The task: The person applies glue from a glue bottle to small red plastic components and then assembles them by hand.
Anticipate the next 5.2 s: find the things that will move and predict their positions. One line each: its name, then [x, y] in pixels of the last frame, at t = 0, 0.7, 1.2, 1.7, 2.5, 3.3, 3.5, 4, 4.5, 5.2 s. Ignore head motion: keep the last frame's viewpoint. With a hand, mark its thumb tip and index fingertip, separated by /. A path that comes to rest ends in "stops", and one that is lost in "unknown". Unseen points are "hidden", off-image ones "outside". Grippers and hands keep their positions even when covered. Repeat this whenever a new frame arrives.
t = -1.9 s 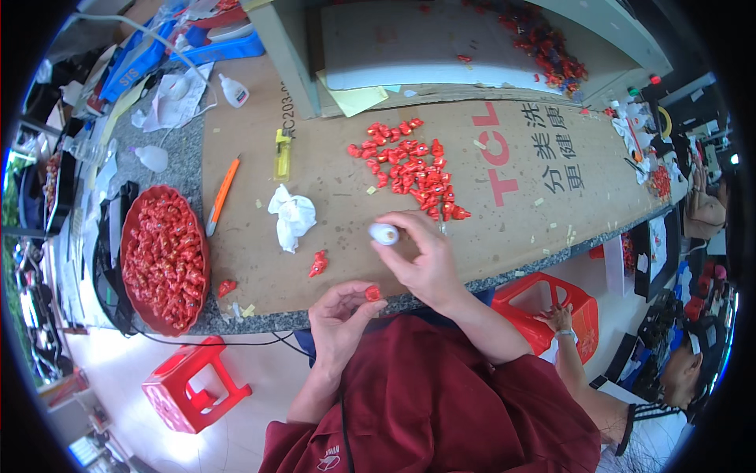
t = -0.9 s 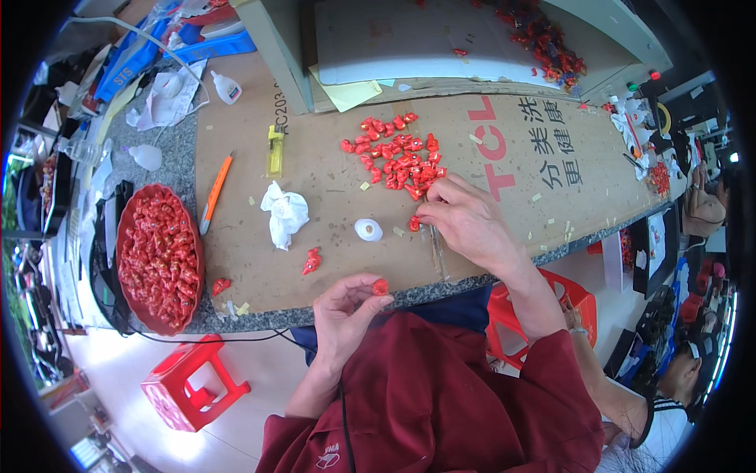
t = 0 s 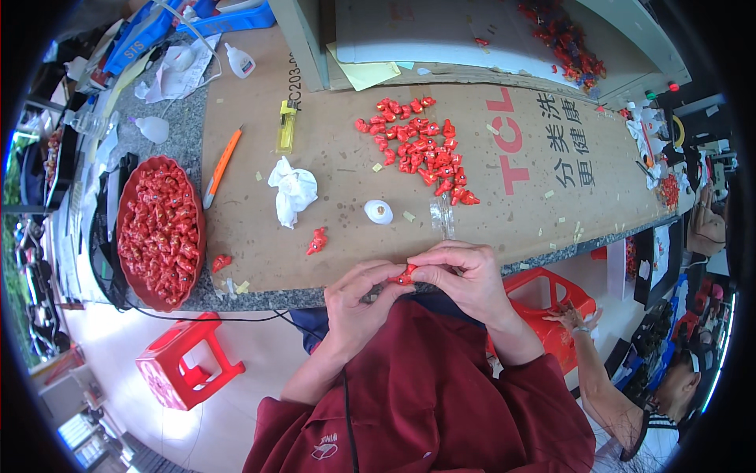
white glue bottle with yellow nozzle: [378, 212] [378, 212] [378, 212] [506, 219] [447, 255] [458, 282] [455, 280] [456, 281] [460, 282] [462, 282]
small red plastic figure body: [402, 279] [402, 281] [336, 231] [329, 229] stops
small red plastic figure head: [410, 271] [409, 271] [343, 222] stops
small red plastic figure body: hidden hidden hidden hidden [417, 268] [393, 263] stops
left hand: [402, 285]/[399, 267] [397, 284]/[397, 271] [342, 246]/[332, 227] [456, 219]/[461, 198] [405, 272]/[409, 259] [390, 270]/[389, 251] stops
right hand: [418, 274]/[412, 262] [414, 278]/[408, 265] [394, 237]/[401, 203] [491, 223]/[502, 202] [430, 266]/[435, 237] [440, 293]/[448, 261] [438, 294]/[444, 263] [438, 292]/[445, 263] stops

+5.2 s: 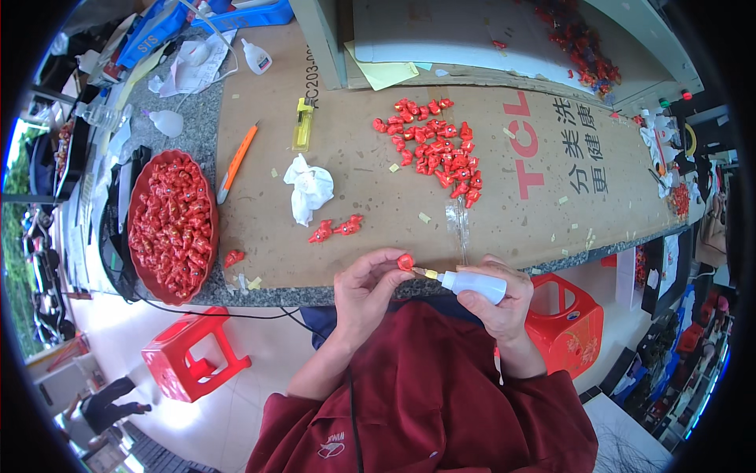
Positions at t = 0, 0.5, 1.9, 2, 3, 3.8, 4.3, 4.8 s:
white glue bottle with yellow nozzle: [475, 285] [477, 284] [455, 238] [419, 217] [404, 210] stops
small red plastic figure body: [405, 263] [404, 260] [401, 268] [394, 271] [404, 270] [423, 280] [426, 280] [427, 285]
small red plastic figure head: hidden hidden hidden hidden [421, 164] [434, 275] stops
left hand: [403, 271]/[400, 252] [401, 268]/[398, 251] [397, 278]/[394, 257] [392, 282]/[388, 262] [401, 281]/[398, 261] [419, 286]/[423, 266] [418, 285]/[424, 267] [415, 286]/[425, 274]
right hand: [455, 298]/[464, 269] [458, 297]/[466, 267] [441, 247]/[449, 219] [415, 228]/[419, 201] [429, 175]/[429, 160] [442, 272]/[440, 264] [441, 279]/[440, 265] [437, 285]/[435, 271]

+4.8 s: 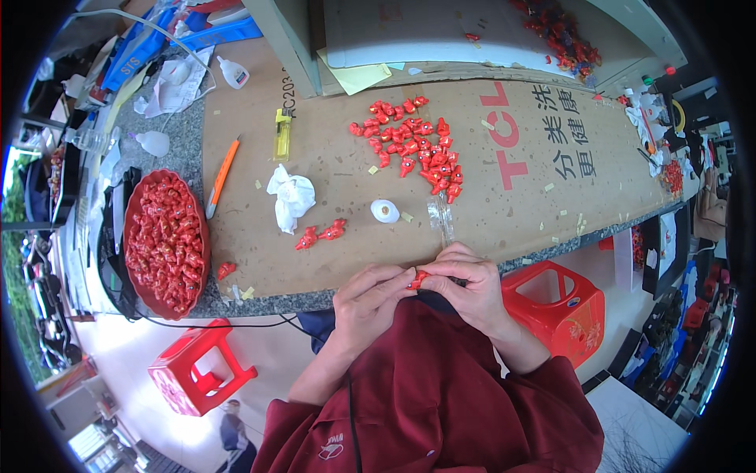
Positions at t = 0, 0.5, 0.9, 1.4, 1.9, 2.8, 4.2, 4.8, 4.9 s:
white glue bottle with yellow nozzle: [385, 212] [385, 212] [385, 212] [460, 211] [477, 215] [428, 264] hidden [453, 278] [451, 278]
small red plastic figure body: [415, 284] [403, 281] [377, 252] [320, 223] stops
small red plastic figure head: [423, 276] [410, 272] [382, 243] [319, 212] stops
small red plastic figure body: hidden hidden hidden hidden [436, 210] [405, 276] [390, 266] stops
left hand: [405, 285]/[412, 273] [394, 283]/[399, 270] [369, 259]/[368, 244] [402, 198]/[408, 176] [420, 214]/[422, 207] [402, 282]/[399, 262] [389, 272]/[383, 256] stops
right hand: [426, 283]/[422, 269] [416, 279]/[412, 265] [413, 255]/[419, 228] [452, 223]/[464, 196] [463, 223]/[472, 201] [409, 278]/[411, 251] unknown

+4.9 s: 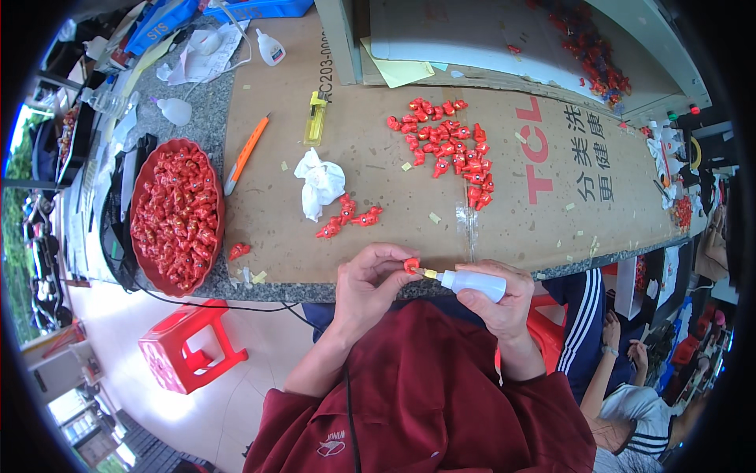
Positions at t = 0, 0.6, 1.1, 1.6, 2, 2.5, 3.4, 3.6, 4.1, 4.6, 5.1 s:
white glue bottle with yellow nozzle: [474, 284] [479, 288] [479, 283] [479, 278] [474, 278] [442, 227] [405, 208] stops
small red plastic figure body: [412, 265] [410, 263] [409, 263] [410, 264] [412, 265] [398, 269] [398, 270] [412, 277] [425, 286] stops
small red plastic figure head: hidden hidden hidden hidden hidden hidden [429, 169] [445, 265] [438, 279] [433, 279] [426, 277]
left hand: [410, 272]/[406, 255] [410, 272]/[403, 253] [409, 270]/[401, 254] [409, 271]/[403, 254] [410, 273]/[406, 255] [402, 279]/[392, 261] [401, 279]/[391, 262] [410, 284]/[403, 268] [423, 290]/[421, 277] [421, 289]/[420, 277] [415, 289]/[414, 279]

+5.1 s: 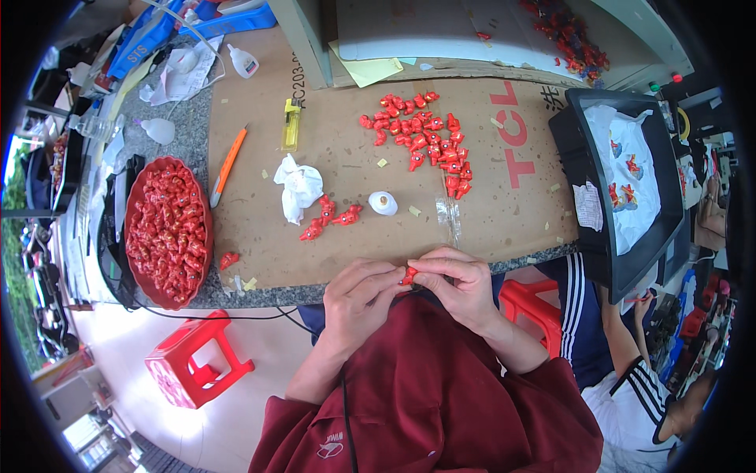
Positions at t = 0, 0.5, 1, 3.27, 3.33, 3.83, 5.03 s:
white glue bottle with yellow nozzle: [383, 203] [383, 203] [385, 207] [463, 280] [463, 280] [466, 278] [470, 275]
small red plastic figure body: [405, 280] [396, 271] [359, 243] [349, 238] stops
small red plastic figure head: [411, 271] [402, 261] [366, 234] [360, 232] stops
left hand: [402, 283]/[399, 273] [393, 275]/[390, 263] [362, 252]/[356, 235] [397, 271]/[395, 252] [397, 272]/[396, 252] [399, 272]/[397, 253] [395, 267]/[391, 248]
right hand: [420, 276]/[412, 263] [412, 268]/[406, 254] [393, 218]/[395, 188] [445, 291]/[450, 261] [445, 292]/[450, 261] [445, 291]/[452, 260] [453, 287]/[458, 257]

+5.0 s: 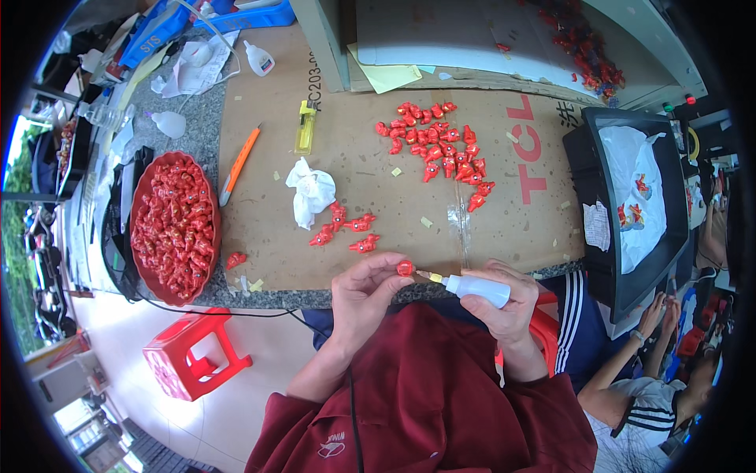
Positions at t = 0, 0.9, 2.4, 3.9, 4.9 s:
white glue bottle with yellow nozzle: [478, 290] [484, 270] [395, 215] stops
crumpled white tissue: [311, 192] [311, 192] [311, 192] [311, 192] [295, 220]
small red plastic figure body: [405, 268] [406, 271] [430, 286] [427, 295] [318, 270]
small red plastic figure head: hidden hidden [446, 282] [435, 288] [328, 260]
left hand: [404, 276]/[401, 257] [406, 281]/[400, 258] [426, 293]/[426, 276] [421, 298]/[422, 284] [328, 277]/[312, 267]
right hand: [460, 300]/[468, 271] [461, 284]/[472, 253] [448, 287]/[449, 272] [436, 295]/[435, 281] [300, 228]/[294, 203]

